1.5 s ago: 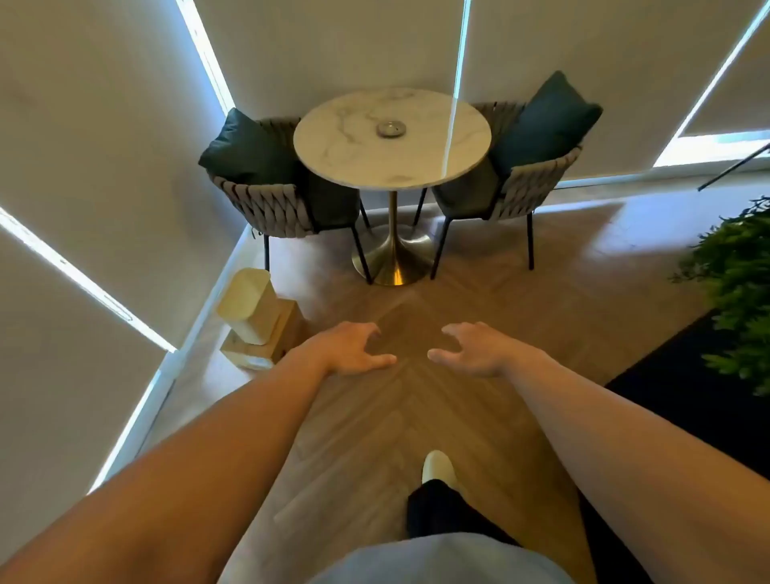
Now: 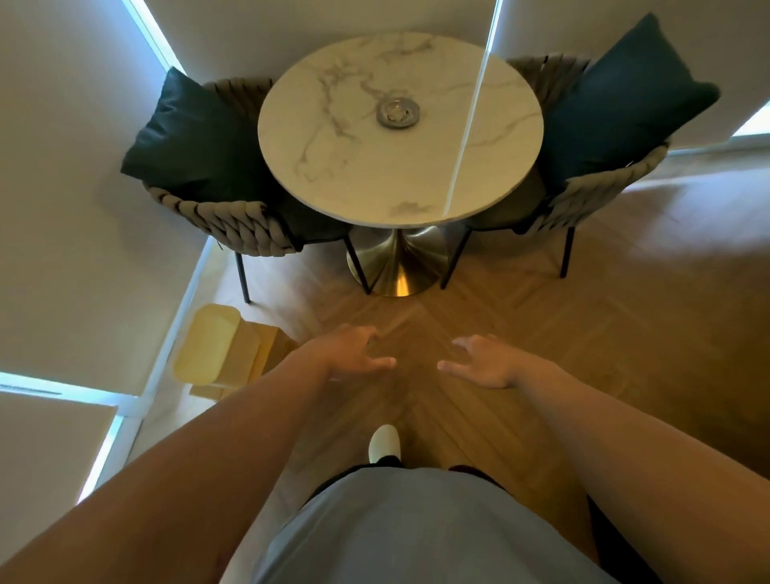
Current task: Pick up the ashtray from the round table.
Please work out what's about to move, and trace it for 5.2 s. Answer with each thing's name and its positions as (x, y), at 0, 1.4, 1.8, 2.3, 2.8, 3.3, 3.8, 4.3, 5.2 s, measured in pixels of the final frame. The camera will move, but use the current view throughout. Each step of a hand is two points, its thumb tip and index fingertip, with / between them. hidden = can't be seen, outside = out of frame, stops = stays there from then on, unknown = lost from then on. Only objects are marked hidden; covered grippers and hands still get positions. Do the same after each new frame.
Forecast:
round metal ashtray: (398, 112) (398, 112) (398, 112) (398, 112) (398, 112) (398, 112) (399, 113) (400, 113) (379, 115)
left hand: (393, 362)/(377, 332) (400, 179)/(384, 183) (384, 144)/(373, 146) (383, 122)/(370, 120) (391, 121)/(377, 100) (393, 126)/(380, 101) (396, 125)/(381, 103) (398, 124)/(384, 106) (373, 133)/(362, 108)
right hand: (438, 363)/(453, 336) (430, 182)/(441, 183) (413, 156)/(428, 160) (416, 126)/(430, 129) (408, 118)/(420, 99) (408, 126)/(414, 96) (406, 126)/(414, 96) (407, 126)/(414, 101) (384, 131)/(394, 108)

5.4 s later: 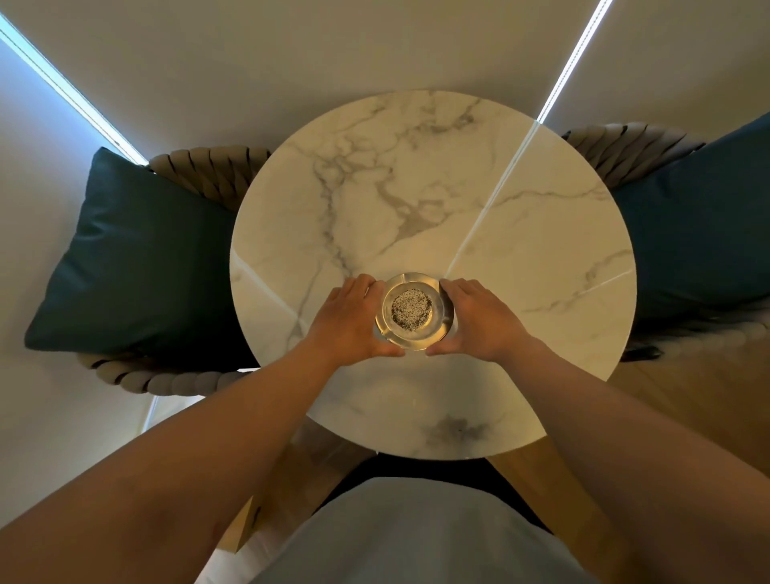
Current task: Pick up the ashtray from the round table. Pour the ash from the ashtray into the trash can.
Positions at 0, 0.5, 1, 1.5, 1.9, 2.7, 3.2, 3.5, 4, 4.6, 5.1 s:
round metal ashtray: (414, 311) (433, 367) (449, 474) (369, 542) outside outside outside outside (141, 569) (161, 534) (158, 523)
left hand: (405, 355)/(385, 292) (424, 417)/(400, 343) (450, 536)/(409, 451) outside/(322, 520) outside outside outside outside outside (180, 553)/(136, 555) (179, 540)/(129, 544)
right hand: (424, 358)/(437, 297) (447, 420)/(457, 349) (475, 540)/(471, 443) outside/(390, 501) outside/(238, 572) outside outside outside/(93, 574) (177, 570)/(128, 544) (175, 513)/(154, 506) (172, 502)/(171, 498)

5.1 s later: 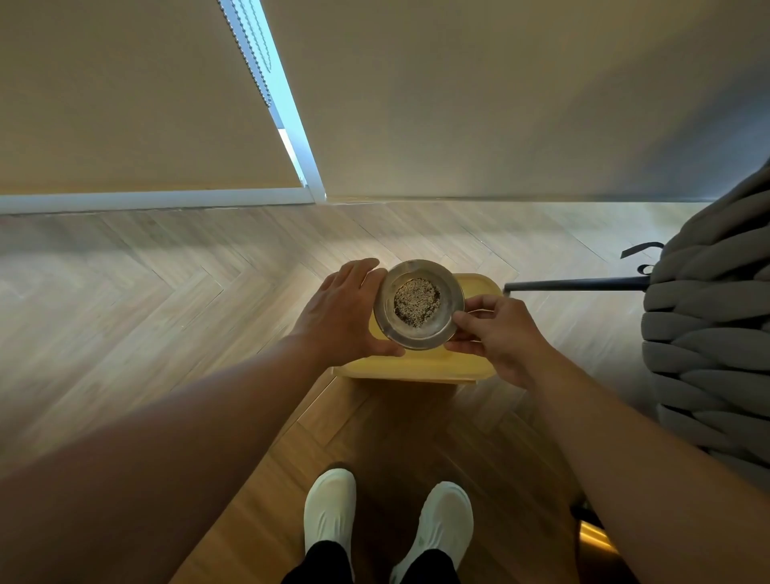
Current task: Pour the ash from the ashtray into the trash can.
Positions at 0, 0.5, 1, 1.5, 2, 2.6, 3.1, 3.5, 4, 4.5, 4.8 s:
round metal ashtray: (419, 305) (441, 305) (439, 309) (427, 322) (433, 325) (429, 328) (427, 331) (426, 332) (428, 328) (439, 328) (430, 327)
left hand: (404, 355)/(384, 270) (394, 378)/(371, 268) (394, 378)/(372, 267) (394, 380)/(372, 267) (395, 379)/(373, 268) (395, 379)/(373, 270) (395, 381)/(374, 271) (396, 380)/(375, 270) (399, 379)/(375, 267) (399, 371)/(378, 265) (398, 371)/(381, 272)
right hand: (453, 319)/(455, 312) (474, 319)/(476, 308) (468, 327)/(468, 321) (456, 348)/(461, 347) (443, 358)/(447, 356) (437, 358)/(443, 363) (432, 363)/(441, 365) (432, 366)/(441, 367) (449, 361)/(454, 357) (468, 345)/(469, 336) (458, 345)/(463, 338)

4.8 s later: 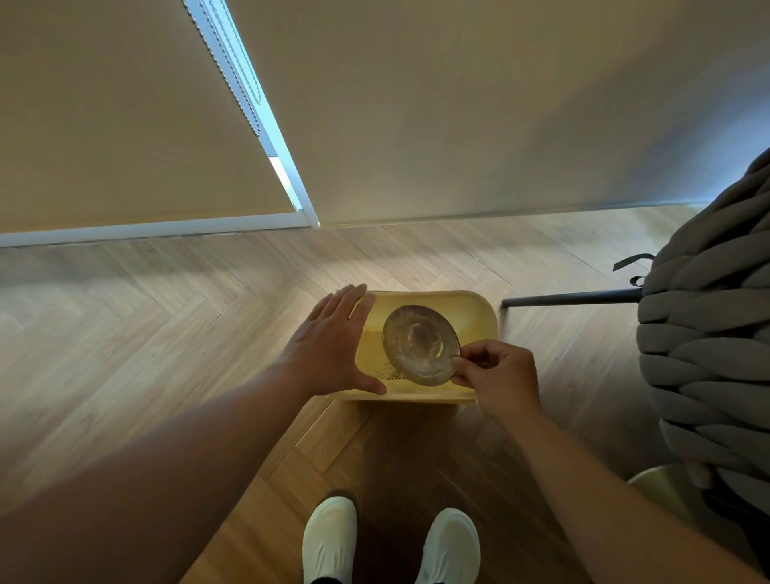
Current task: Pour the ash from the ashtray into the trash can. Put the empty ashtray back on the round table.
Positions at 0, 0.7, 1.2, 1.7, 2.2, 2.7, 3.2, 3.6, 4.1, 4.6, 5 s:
round metal ashtray: (421, 346) (413, 344) (411, 351) (410, 353) (416, 361) (461, 428) hidden hidden hidden hidden hidden
left hand: (389, 391)/(371, 291) (398, 394)/(382, 310) (400, 394)/(383, 316) (401, 396)/(384, 318) (406, 415)/(387, 318) outside/(396, 321) unknown
right hand: (450, 363)/(455, 355) (448, 363)/(451, 355) (441, 370)/(447, 318) (424, 401)/(435, 323) (431, 413)/(444, 322) (496, 565)/(519, 334) unknown

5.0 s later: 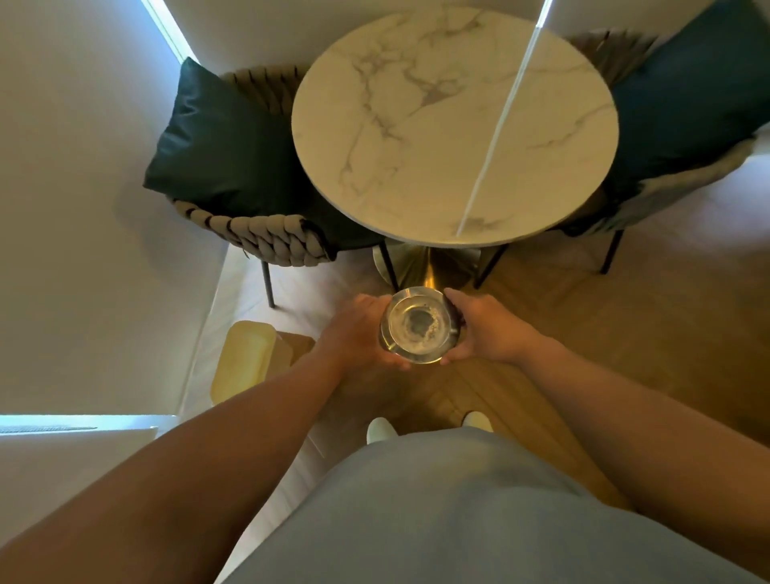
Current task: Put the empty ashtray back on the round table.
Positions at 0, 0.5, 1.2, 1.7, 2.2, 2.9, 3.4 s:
round metal ashtray: (420, 325) (497, 316) (493, 227) (462, 155) (462, 120) (452, 107) (449, 110)
left hand: (415, 362)/(404, 303) (494, 353)/(470, 295) (494, 254)/(474, 212) (456, 181)/(445, 141) (459, 140)/(442, 108) (447, 125)/(434, 99) (443, 130)/(430, 99)
right hand: (440, 365)/(434, 308) (520, 355)/(508, 301) (510, 260)/(505, 218) (475, 180)/(475, 147) (475, 140)/(473, 112) (462, 128)/(467, 97) (460, 130)/(467, 95)

